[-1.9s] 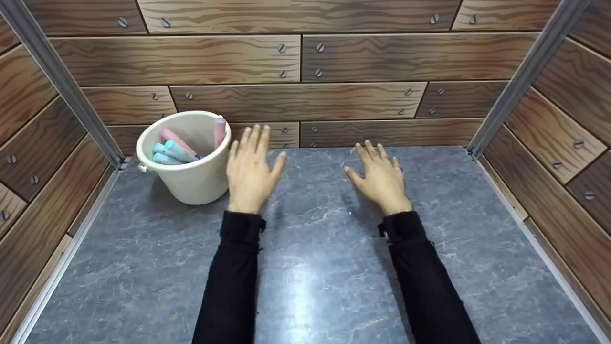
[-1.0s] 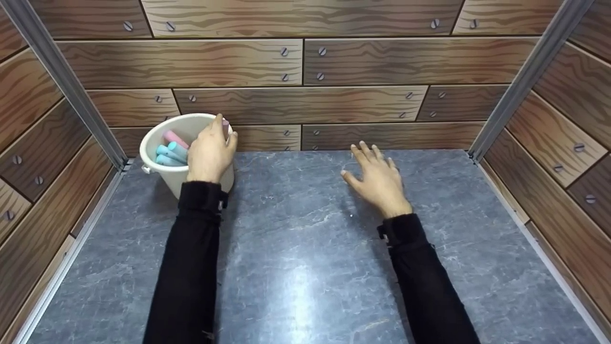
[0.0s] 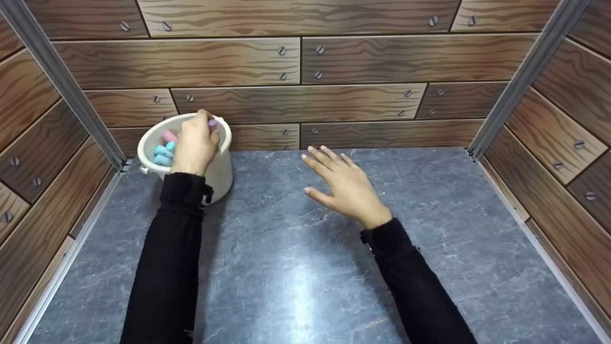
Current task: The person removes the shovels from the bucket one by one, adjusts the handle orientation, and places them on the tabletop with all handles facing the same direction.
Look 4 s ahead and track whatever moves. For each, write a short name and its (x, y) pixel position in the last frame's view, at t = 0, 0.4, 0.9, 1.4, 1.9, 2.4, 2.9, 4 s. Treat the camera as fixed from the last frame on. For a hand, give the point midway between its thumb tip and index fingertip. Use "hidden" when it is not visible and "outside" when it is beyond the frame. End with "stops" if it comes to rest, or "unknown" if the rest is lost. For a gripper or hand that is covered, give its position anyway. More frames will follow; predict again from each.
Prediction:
purple toy shovel with pink handle: (212, 127) (204, 123) (206, 131) (205, 116) (213, 116) (228, 118) (247, 126) (285, 151)
left hand: (225, 132) (218, 126) (214, 115) (215, 110) (223, 115) (235, 122) (254, 133) (288, 162)

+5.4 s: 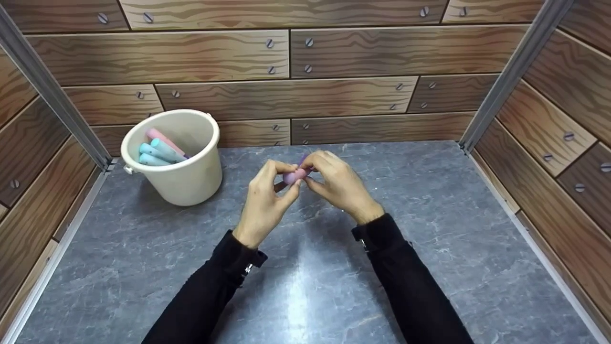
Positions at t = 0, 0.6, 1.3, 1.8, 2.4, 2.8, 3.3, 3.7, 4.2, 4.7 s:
purple toy shovel with pink handle: (298, 172) (314, 170) (340, 172) (358, 168) (372, 167) stops
left hand: (307, 181) (311, 183) (317, 193) (321, 201) (321, 204) unknown
right hand: (313, 178) (335, 173) (360, 172) (377, 172) (388, 172) (389, 173) (388, 168) (387, 171) (385, 174) (385, 180)

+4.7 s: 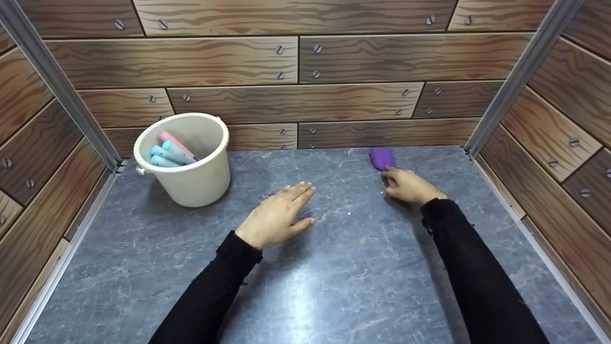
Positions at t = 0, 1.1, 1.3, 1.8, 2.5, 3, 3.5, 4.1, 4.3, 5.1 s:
left hand: (323, 208) (306, 192) (299, 187) (284, 176) (263, 163) (239, 156) (222, 152) (205, 145) (202, 144) (198, 153)
right hand: (391, 184) (368, 172) (362, 171) (348, 177) (330, 183) (323, 190) (318, 196) (314, 199) stops

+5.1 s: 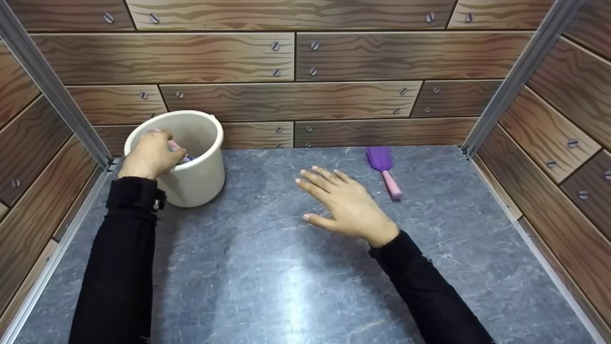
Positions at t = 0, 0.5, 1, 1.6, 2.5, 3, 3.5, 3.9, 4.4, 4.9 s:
light blue toy shovel: hidden (179, 155) (180, 151) (177, 147) (170, 132) (172, 124) (182, 114) (195, 114) (212, 118) (230, 123)
left hand: (191, 152) (190, 153) (190, 147) (189, 133) (181, 116) (183, 107) (193, 102) (203, 104) (220, 111) (235, 122)

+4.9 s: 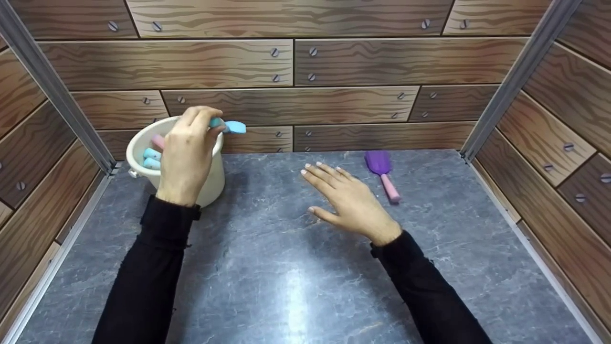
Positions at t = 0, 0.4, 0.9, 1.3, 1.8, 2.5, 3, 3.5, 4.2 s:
light blue toy shovel: (225, 126) (237, 132) (252, 141) (265, 150) (285, 163) (305, 181) (311, 188) (312, 188) (327, 180)
left hand: (234, 126) (246, 135) (256, 147) (267, 157) (284, 172) (308, 190) (317, 196) stops
right hand: (315, 195) (316, 192) (317, 189) (319, 184) (321, 182) (322, 184) (323, 192) (325, 193) (341, 185)

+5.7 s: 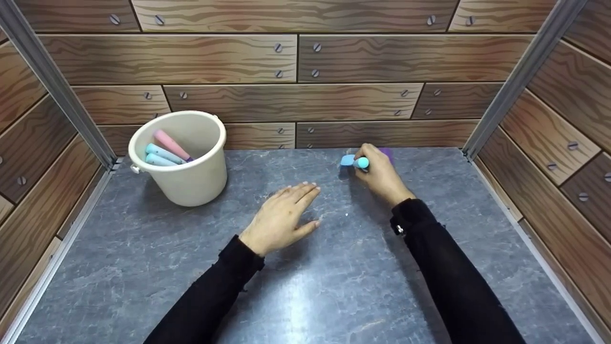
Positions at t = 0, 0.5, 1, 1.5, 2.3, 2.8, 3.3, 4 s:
left hand: (328, 209) (327, 209) (327, 210) (327, 209) (326, 210) (320, 206) (307, 194) (291, 182)
right hand: (365, 170) (364, 169) (362, 174) (358, 182) (353, 194) (352, 189) (346, 175) (339, 176)

